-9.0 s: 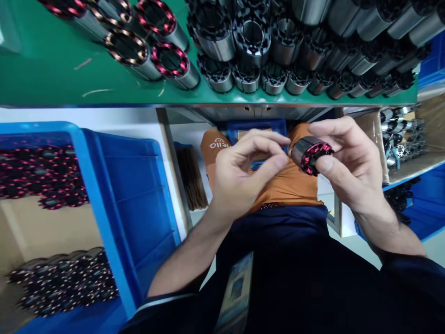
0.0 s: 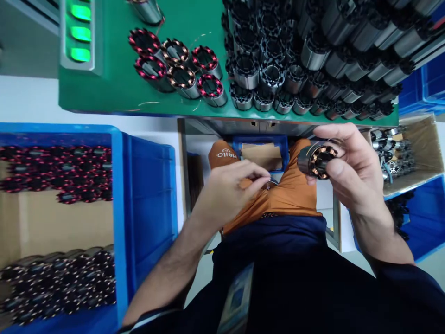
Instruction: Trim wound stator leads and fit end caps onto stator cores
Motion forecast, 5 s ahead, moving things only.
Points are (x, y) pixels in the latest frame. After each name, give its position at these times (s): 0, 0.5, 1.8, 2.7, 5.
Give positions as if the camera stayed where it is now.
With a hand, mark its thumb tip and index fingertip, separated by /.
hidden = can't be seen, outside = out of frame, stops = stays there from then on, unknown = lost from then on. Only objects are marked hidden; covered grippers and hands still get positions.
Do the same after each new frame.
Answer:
copper-wound stator: (318, 159) (307, 177) (286, 170) (294, 178) (309, 190)
left hand: (270, 177)/(272, 178) (285, 166)/(284, 165) (305, 188)/(291, 154) (310, 178)/(303, 167) (312, 195)/(310, 180)
right hand: (321, 163)/(314, 132) (305, 184)/(302, 143) (305, 179)/(310, 164) (300, 171)/(296, 170) (309, 200)/(322, 204)

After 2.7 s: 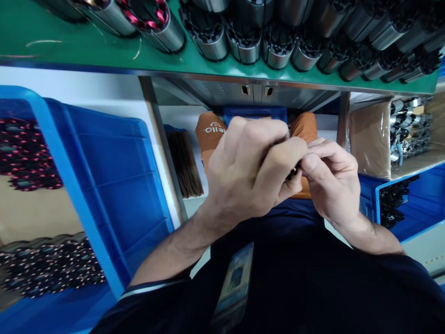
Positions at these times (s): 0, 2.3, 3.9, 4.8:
copper-wound stator: (291, 169) (310, 184) outside outside
left hand: (313, 169)/(304, 153) (314, 190)/(313, 171) outside unknown
right hand: (300, 160)/(294, 158) (310, 197)/(325, 199) (294, 202)/(301, 205) (330, 130)/(299, 117)

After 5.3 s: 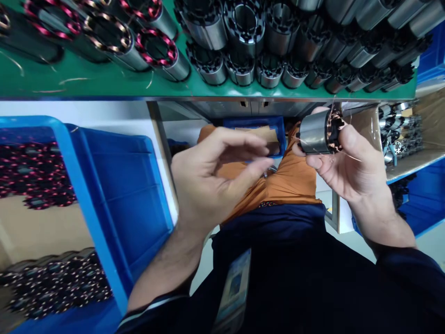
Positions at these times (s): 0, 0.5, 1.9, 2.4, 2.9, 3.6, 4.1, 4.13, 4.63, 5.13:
copper-wound stator: hidden hidden (307, 167) (294, 175) (282, 170) (266, 163) (276, 169) (276, 169) (279, 172) (291, 194)
left hand: (279, 161)/(276, 137) (280, 146)/(281, 145) (268, 157)/(259, 150) unknown

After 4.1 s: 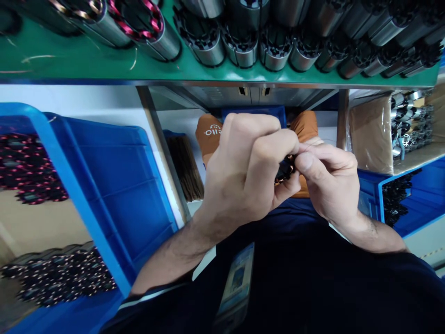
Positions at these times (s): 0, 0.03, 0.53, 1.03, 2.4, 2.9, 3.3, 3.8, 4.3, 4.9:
copper-wound stator: (284, 167) (283, 167) (286, 169) (299, 194) (308, 187) (318, 183) (333, 188) (328, 177) (315, 172) (223, 183)
blue-handled wire cutters: (401, 147) (401, 147) (401, 147) (401, 147) (401, 147) (401, 147) (401, 147) (389, 148) (365, 155) (262, 185)
left hand: (304, 163)/(296, 148) (303, 165)/(297, 150) (280, 154)/(299, 167) (306, 205)/(320, 181) (309, 194)/(321, 189) (316, 189)/(333, 184) (322, 190)/(342, 190) (326, 180)/(328, 182) (325, 175)/(317, 181) (262, 179)/(238, 189)
right hand: (290, 160)/(288, 154) (289, 160)/(286, 156) (303, 184)/(303, 186) (329, 195)/(355, 165) (357, 208)/(372, 195) (360, 207)/(393, 199) (344, 207)/(354, 212) (391, 139)/(392, 143) unknown

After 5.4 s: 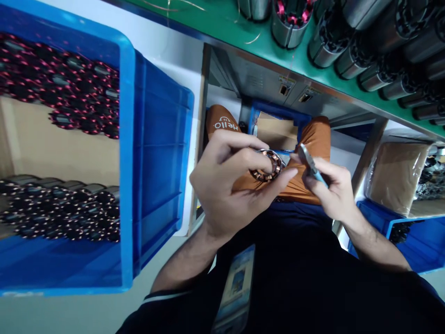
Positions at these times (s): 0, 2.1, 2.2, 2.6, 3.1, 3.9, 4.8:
copper-wound stator: hidden outside outside outside (280, 138) hidden (326, 148)
copper-wound stator: (266, 166) (129, 204) (103, 216) hidden hidden hidden hidden
blue-handled wire cutters: (312, 167) (296, 180) (294, 184) (293, 191) (324, 180) (341, 178) (335, 173)
left hand: (296, 172)/(275, 173) (142, 195)/(128, 206) (119, 195)/(106, 200) outside (290, 151)/(284, 138) unknown
right hand: (307, 180)/(288, 161) (291, 184)/(288, 169) (289, 186)/(284, 171) (289, 193)/(279, 177) (307, 188)/(299, 164) (314, 186)/(307, 156) (313, 178)/(320, 144)

